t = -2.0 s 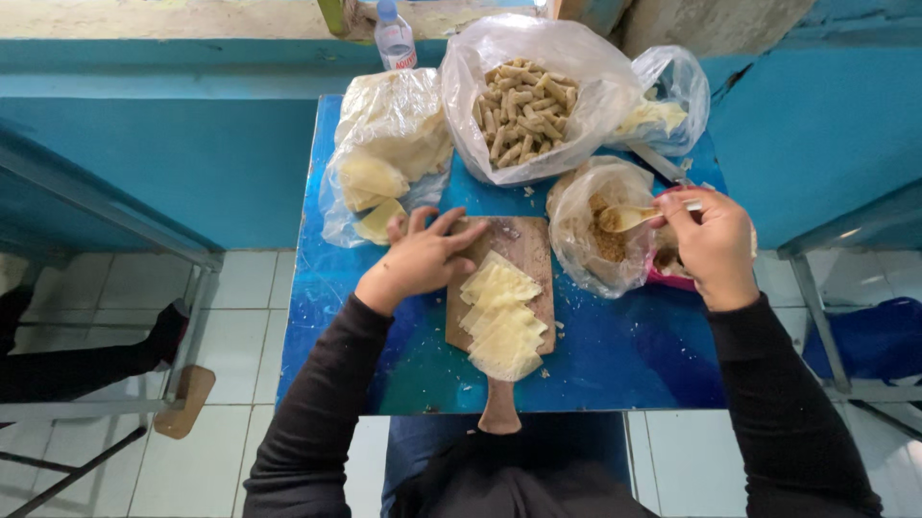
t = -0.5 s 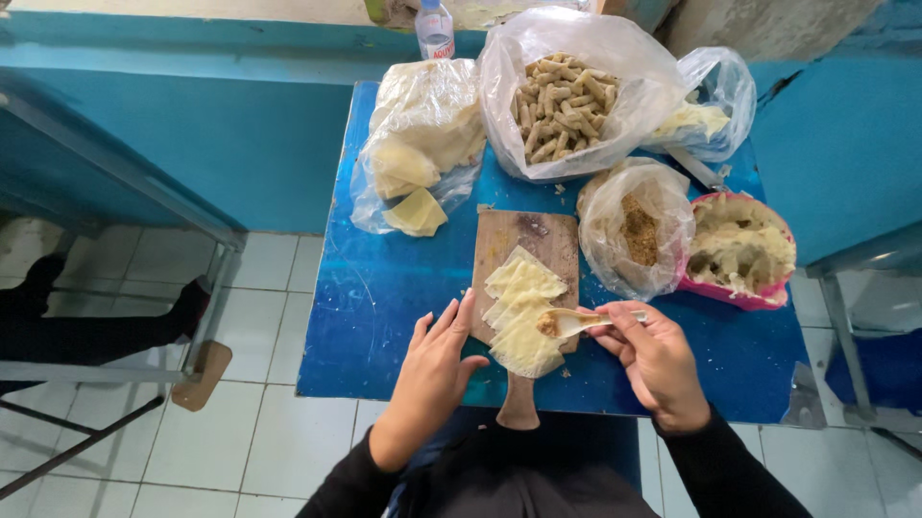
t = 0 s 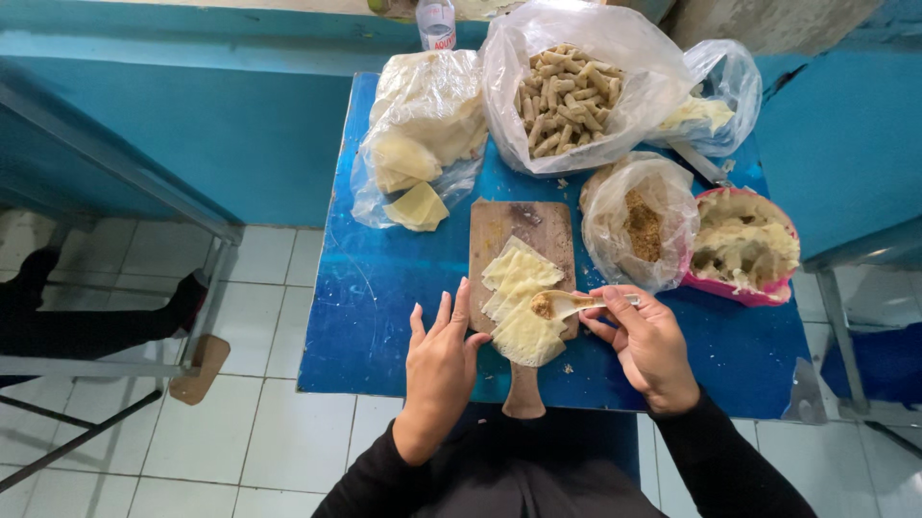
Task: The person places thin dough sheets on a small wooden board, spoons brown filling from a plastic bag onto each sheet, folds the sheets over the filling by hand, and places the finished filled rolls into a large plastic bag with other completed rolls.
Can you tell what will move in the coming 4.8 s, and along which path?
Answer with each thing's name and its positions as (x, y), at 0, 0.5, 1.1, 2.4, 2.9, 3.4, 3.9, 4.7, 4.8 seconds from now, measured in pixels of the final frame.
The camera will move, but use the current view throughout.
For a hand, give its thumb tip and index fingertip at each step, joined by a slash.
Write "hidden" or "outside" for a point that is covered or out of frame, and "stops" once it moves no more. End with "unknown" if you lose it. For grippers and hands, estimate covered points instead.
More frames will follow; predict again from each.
white plastic spoon: (576, 302) (570, 330) (562, 340) (656, 251) stops
left hand: (486, 333)/(463, 282) (503, 345)/(489, 343) (506, 344)/(496, 329) (513, 344)/(514, 305) (519, 347)/(513, 300) (516, 351)/(520, 311) (511, 357)/(526, 341) (518, 339)/(518, 331) (519, 339)/(522, 335)
right hand: (614, 293)/(598, 295) (592, 332)/(585, 324) (578, 363)/(576, 348) (562, 357)/(567, 338) (560, 353)/(562, 339) (554, 348)/(552, 329) (545, 366)/(537, 345) (540, 338)/(550, 326) (542, 342)/(540, 333)

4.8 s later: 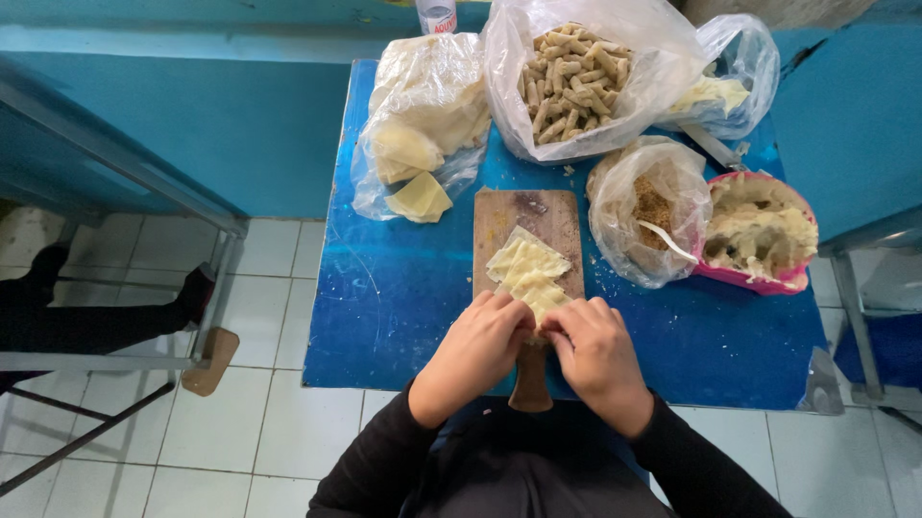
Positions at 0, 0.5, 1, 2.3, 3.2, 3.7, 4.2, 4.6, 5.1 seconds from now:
white plastic spoon: (667, 239) (667, 239) (667, 239) (667, 239) (663, 238) (680, 230) (697, 229) (685, 237) (676, 247)
thin dough sheet: (536, 331) (534, 331) (533, 328) (514, 311) hidden hidden hidden hidden hidden
left hand: (526, 331)/(528, 327) (520, 327)/(524, 327) (518, 334)/(526, 325) (515, 321)/(509, 298) (562, 172)/(584, 128) (504, 308)/(493, 297) (507, 325)/(494, 320) stops
right hand: (548, 334)/(546, 325) (544, 327)/(550, 326) (546, 338)/(544, 328) (541, 308)/(538, 291) (655, 265)/(672, 233) (698, 217)/(686, 216) (730, 218)/(714, 219) (694, 237)/(706, 217) outside/(851, 287)

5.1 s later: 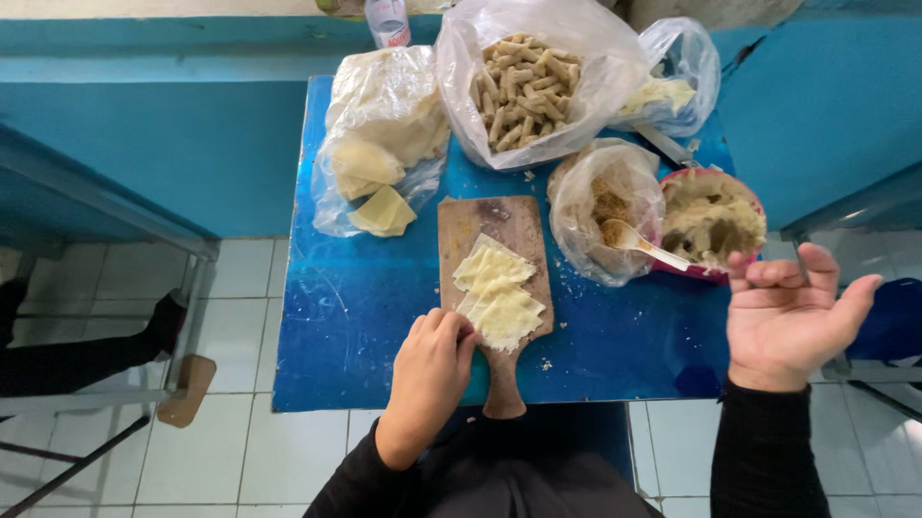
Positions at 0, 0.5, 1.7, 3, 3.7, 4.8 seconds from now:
white plastic spoon: (641, 243) (641, 243) (641, 243) (641, 243) (643, 233) (550, 313)
pink tub of pale paste: (712, 224) (712, 224) (712, 224) (714, 242) (718, 256) (718, 256)
right hand: (879, 289)/(802, 271) (848, 292)/(765, 301) (882, 282)/(784, 298) (758, 276)/(755, 288) (643, 236)/(653, 220) (581, 313)/(567, 309)

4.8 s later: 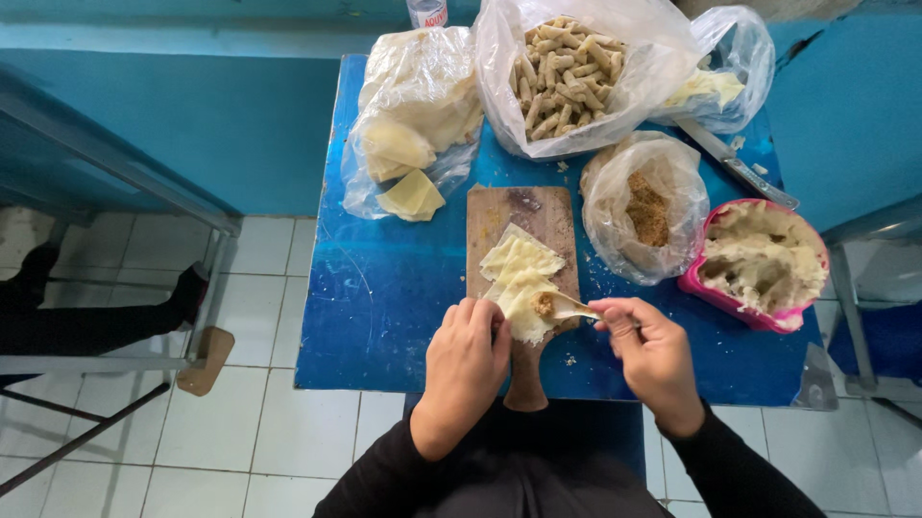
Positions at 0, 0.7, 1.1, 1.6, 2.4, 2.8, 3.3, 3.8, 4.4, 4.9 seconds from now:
white plastic spoon: (573, 308) (564, 306) (566, 304) (559, 291) (661, 241) (670, 245) stops
left hand: (506, 323)/(497, 320) (508, 321)/(506, 317) (514, 322)/(512, 303) (515, 323)/(519, 289) (517, 314)/(522, 280) (518, 327)/(525, 286) (518, 323)/(523, 288) (526, 320)/(527, 287) (523, 334)/(533, 315) (523, 316)/(524, 315)
right hand: (607, 310)/(593, 306) (599, 326)/(589, 315) (602, 324)/(592, 313) (593, 303)/(579, 297) (669, 244)/(683, 221) (731, 333)/(900, 273) (721, 322)/(793, 288) (558, 322)/(566, 319) (557, 335)/(549, 314) (549, 315)/(551, 311)

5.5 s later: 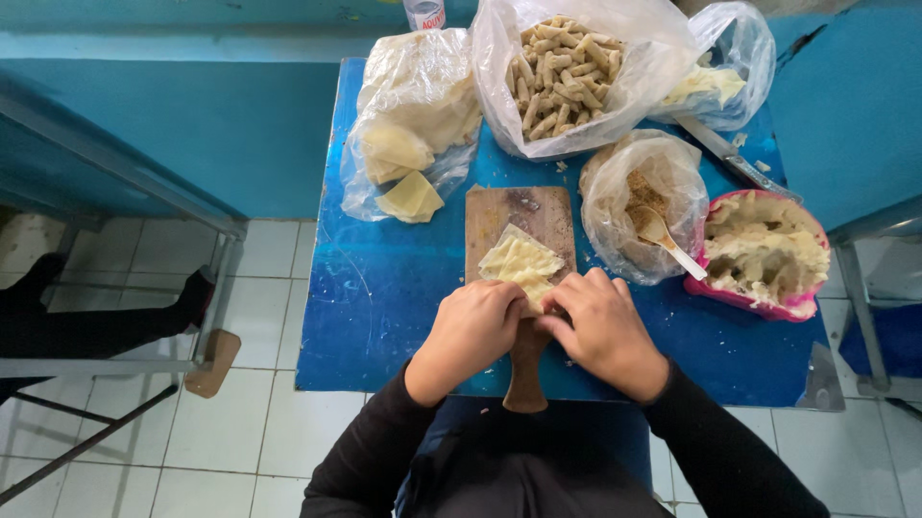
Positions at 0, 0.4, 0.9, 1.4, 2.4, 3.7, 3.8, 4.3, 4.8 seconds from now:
thin dough sheet: (533, 305) (532, 302) (533, 303) (533, 307) (531, 306) (533, 297) (534, 295) (528, 289) (510, 287)
left hand: (517, 304)/(516, 306) (517, 302)/(516, 304) (518, 302)/(516, 304) (518, 301)/(516, 302) (520, 308)/(522, 303) (514, 300)/(523, 296) (515, 299)/(522, 293) (509, 300)/(522, 286) (507, 303)/(508, 280)
right hand: (541, 322)/(547, 312) (531, 311)/(546, 310) (531, 327)/(545, 308) (529, 334)/(544, 307) (544, 310)/(535, 303) (546, 299)/(542, 296) (547, 299)/(542, 294) (551, 299)/(532, 285) (548, 276)/(545, 265)

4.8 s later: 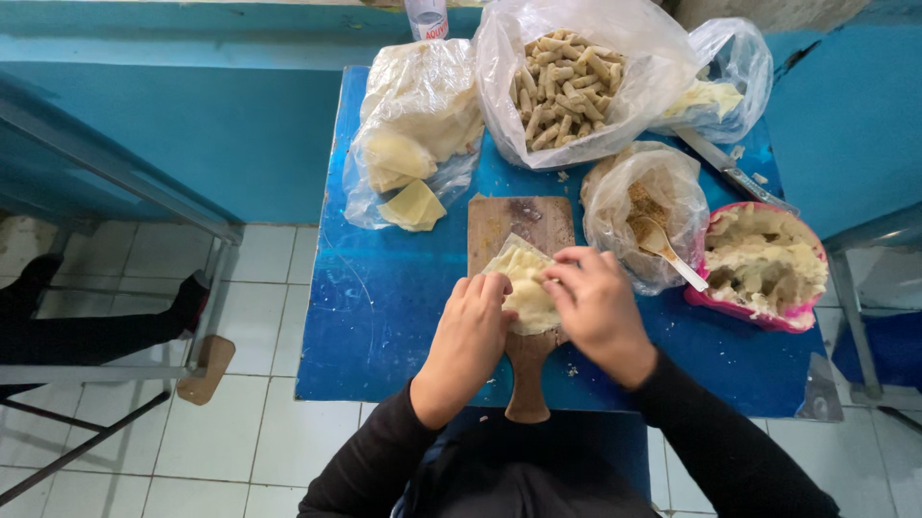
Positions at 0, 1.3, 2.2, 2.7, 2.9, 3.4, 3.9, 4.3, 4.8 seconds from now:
white plastic spoon: (671, 255) (667, 250) (714, 242) (754, 244) (771, 242) (794, 265) (837, 286) (760, 278) (589, 299)
pink tub of pale paste: (761, 266) (761, 266) (761, 266) (743, 271) (745, 270) (753, 278) (753, 277) (741, 306) (758, 308)
left hand: (508, 313)/(508, 290) (495, 286)/(499, 239) (540, 381)/(496, 292) (698, 290)/(684, 266) (702, 282)/(699, 262) (685, 283)/(694, 283) (685, 283)/(694, 277) (682, 295)/(694, 281) (509, 342)/(508, 324)
right hand: (548, 286)/(545, 275) (667, 269)/(675, 243) (766, 245)/(741, 242) (820, 252)/(789, 244) (837, 254)/(807, 244) (855, 286)/(833, 274) (894, 314)/(867, 302) (828, 295)/(799, 284) (632, 299)/(608, 295)

